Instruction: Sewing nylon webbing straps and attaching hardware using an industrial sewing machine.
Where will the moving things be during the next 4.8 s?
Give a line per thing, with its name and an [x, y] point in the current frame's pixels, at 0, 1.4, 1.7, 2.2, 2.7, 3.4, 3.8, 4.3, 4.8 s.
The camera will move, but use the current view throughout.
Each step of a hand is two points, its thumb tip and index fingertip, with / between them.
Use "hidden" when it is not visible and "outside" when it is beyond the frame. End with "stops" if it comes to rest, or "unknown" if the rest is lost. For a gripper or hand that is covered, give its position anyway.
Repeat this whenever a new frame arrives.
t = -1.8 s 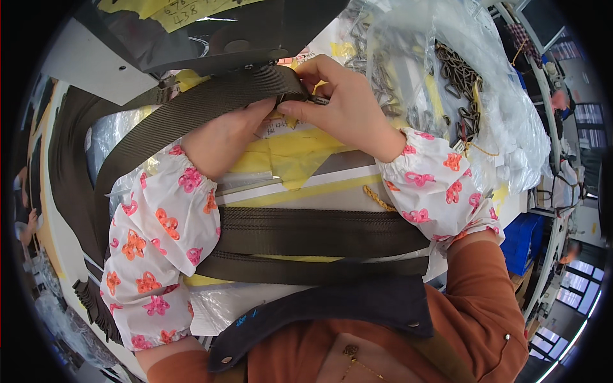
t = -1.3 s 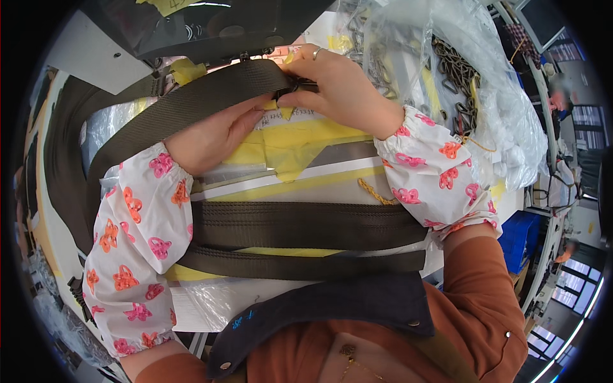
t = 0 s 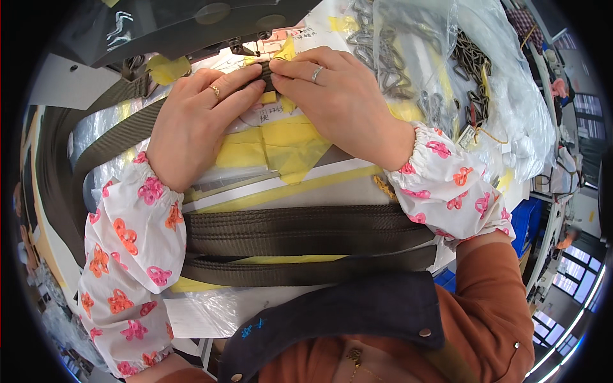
olive webbing strap with snap hook: [129, 131] [116, 120] [107, 120] [102, 133] [99, 137] [88, 125] [119, 106] [104, 131] [67, 152]
left hand: [235, 110]/[254, 85] [210, 77]/[225, 67] [211, 73]/[228, 60] [228, 102]/[239, 85] [233, 103]/[239, 94] [217, 78]/[224, 66] [133, 95]/[132, 82] [108, 116]/[101, 116] [75, 101]/[61, 85]
right hand: [297, 98]/[279, 82] [296, 72]/[277, 57] [297, 70]/[276, 56] [300, 96]/[273, 80] [301, 98]/[276, 82] [290, 74]/[272, 65] [288, 72]/[277, 61] [240, 120]/[241, 108] [181, 130]/[176, 124]

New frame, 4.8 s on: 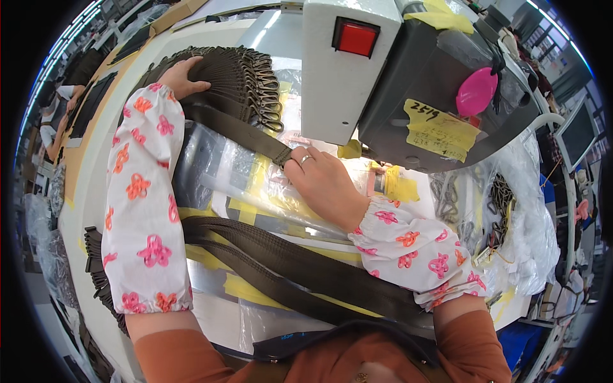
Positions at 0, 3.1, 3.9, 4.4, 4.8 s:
olive webbing strap with snap hook: [235, 129] [240, 118] stops
olive webbing strap: hidden hidden [319, 263] [330, 252] [357, 253]
left hand: [202, 82]/[195, 56] outside/[433, 339] [290, 244]/[291, 231] [283, 231]/[278, 231] [305, 237]/[303, 232]
right hand: [296, 178]/[298, 172] [297, 229]/[302, 225] [356, 275]/[360, 265] [369, 275]/[377, 266] [394, 288]/[408, 273]

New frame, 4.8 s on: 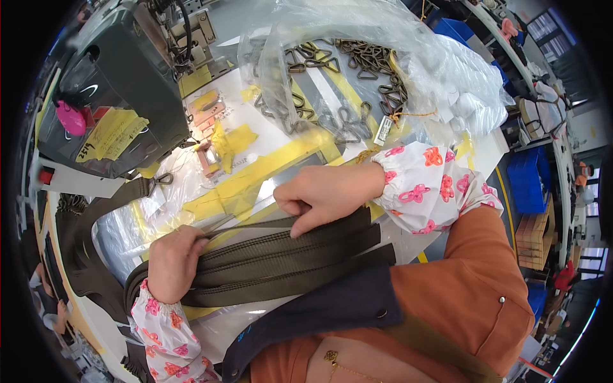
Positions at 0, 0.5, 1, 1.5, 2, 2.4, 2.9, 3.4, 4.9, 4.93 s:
olive webbing strap: [239, 227] [158, 228] [148, 232] [148, 230] [141, 231] [140, 229] [145, 226] [150, 233] stops
bronze metal snap hook: hidden hidden hidden hidden [257, 170] [235, 160] [217, 167] [235, 186] [233, 191] [233, 191]
left hand: [199, 244]/[195, 241] [236, 210]/[230, 205] [233, 191]/[230, 194] [232, 182]/[224, 190] [210, 175]/[209, 181] [211, 179]/[205, 185] [217, 177]/[207, 172] [214, 176]/[214, 169] [213, 178]/[212, 181] [214, 180]/[213, 183]
right hand: [296, 232]/[302, 208] [282, 200]/[280, 187] [305, 68]/[301, 60] [334, 76]/[333, 67] [264, 170]/[257, 158] [237, 166]/[227, 148] [217, 172]/[224, 165] [221, 165]/[231, 186] [220, 171]/[233, 175] [220, 172]/[233, 177]

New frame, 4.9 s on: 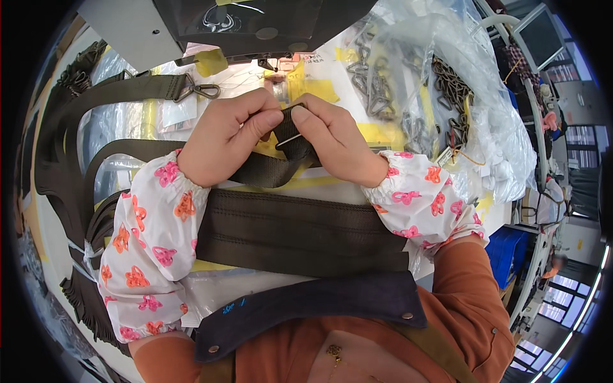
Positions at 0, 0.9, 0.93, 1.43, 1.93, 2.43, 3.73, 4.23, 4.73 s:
olive webbing strap: [158, 149] [193, 110] [192, 113] [190, 92] [198, 104] [190, 97] [145, 110] [147, 107] [142, 95]
bronze metal snap hook: [292, 141] [336, 135] [336, 136] [317, 96] [321, 93] hidden hidden hidden hidden
left hand: [278, 118]/[270, 121] [271, 125]/[276, 110] [271, 123]/[275, 108] [260, 107]/[274, 86] [269, 113]/[283, 91] [262, 120]/[269, 103] [249, 100]/[263, 89] [250, 95]/[258, 85] [238, 83]/[245, 72]
right hand: [292, 113]/[297, 126] [313, 82]/[294, 100] [313, 84]/[293, 101] [292, 93]/[307, 73] [300, 105]/[299, 77] [296, 109]/[296, 100] [298, 106]/[292, 95] [304, 106]/[290, 92] [303, 87]/[288, 76]

